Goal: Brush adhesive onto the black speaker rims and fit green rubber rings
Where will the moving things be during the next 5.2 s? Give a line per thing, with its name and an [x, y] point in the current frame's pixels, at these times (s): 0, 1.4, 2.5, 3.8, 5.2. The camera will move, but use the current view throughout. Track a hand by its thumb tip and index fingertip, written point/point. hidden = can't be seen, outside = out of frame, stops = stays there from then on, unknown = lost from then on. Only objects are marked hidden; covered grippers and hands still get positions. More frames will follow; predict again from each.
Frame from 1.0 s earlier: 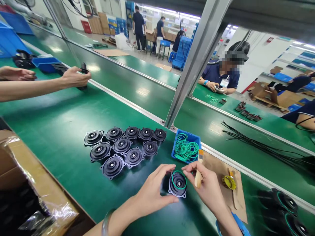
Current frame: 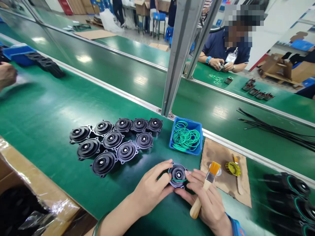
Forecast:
wooden brush with orange bristles: [204, 190] [212, 183] [229, 185] hidden [211, 216]
black round speaker housing: [178, 176] [177, 177] [177, 182] [177, 181] [178, 185]
green rubber ring: [178, 176] [178, 177] [178, 182] [181, 187] [183, 186]
left hand: [171, 180]/[171, 183] [181, 191]/[175, 168] [180, 189]/[175, 172] [167, 181]/[177, 180] [179, 187]/[183, 172]
right hand: [182, 188]/[186, 188] [208, 176]/[202, 189] [223, 188]/[211, 180] unknown

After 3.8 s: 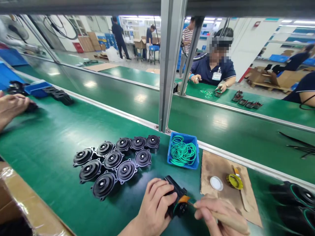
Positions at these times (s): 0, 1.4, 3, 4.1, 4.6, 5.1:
wooden brush with orange bristles: hidden [208, 233] [237, 202] outside [290, 172] [219, 160]
black round speaker housing: [176, 199] [178, 204] [176, 200] outside outside outside
green rubber ring: [180, 205] [183, 203] [178, 199] hidden hidden hidden
left hand: [167, 200]/[176, 197] [179, 206]/[181, 189] [187, 221]/[175, 186] unknown

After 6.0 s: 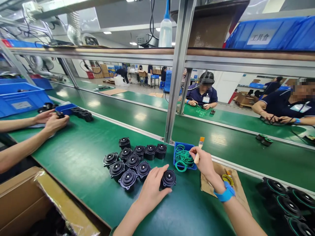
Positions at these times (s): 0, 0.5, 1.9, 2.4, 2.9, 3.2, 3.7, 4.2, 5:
wooden brush with orange bristles: [199, 151] [186, 163] hidden hidden [187, 186] [187, 197] [203, 181] [199, 171] [194, 172]
green rubber ring: [187, 157] [170, 177] hidden hidden [170, 183] [172, 184] [172, 181] [175, 178] [175, 178]
right hand: [190, 152]/[190, 154] [176, 168]/[176, 169] unknown

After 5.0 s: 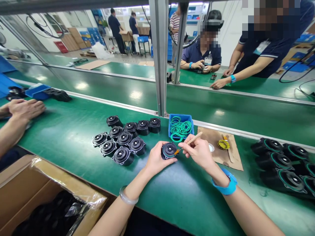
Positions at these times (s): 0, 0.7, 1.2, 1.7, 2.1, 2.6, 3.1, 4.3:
wooden brush with orange bristles: [188, 143] [190, 142] [189, 142] [194, 145] [191, 150] [190, 153] [193, 147] [185, 159]
black round speaker housing: [169, 151] [168, 153] [170, 155] [170, 157] stops
green rubber ring: [169, 150] [169, 152] [171, 155] [172, 157] stops
left hand: [176, 160]/[170, 146] [174, 160]/[169, 147] [174, 162]/[172, 148] [173, 157]/[171, 151] stops
right hand: [178, 141]/[185, 147] [180, 141]/[186, 147] [180, 140]/[184, 149] [183, 141]/[189, 153] [179, 148]/[183, 156] [179, 148]/[182, 158] [183, 142]/[187, 153] [175, 157]/[179, 164]

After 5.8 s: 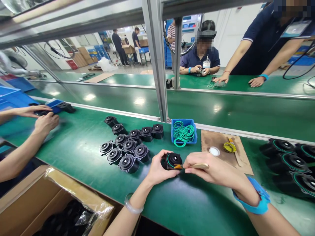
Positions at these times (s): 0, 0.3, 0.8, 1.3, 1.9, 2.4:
wooden brush with orange bristles: [192, 167] [187, 167] [205, 161] [193, 151] [181, 151] [257, 129]
black round speaker housing: [172, 162] [171, 164] [171, 162] [173, 163] [171, 161] [253, 144]
left hand: [179, 172]/[173, 157] [180, 175]/[176, 159] [179, 175]/[173, 156] [179, 168]/[171, 156] [172, 162]/[170, 155] [177, 162]/[169, 150]
right hand: [185, 169]/[187, 174] [181, 170]/[179, 173] [193, 163]/[193, 166] [177, 163]/[189, 157] [168, 171]/[176, 153] [254, 149]/[251, 137]

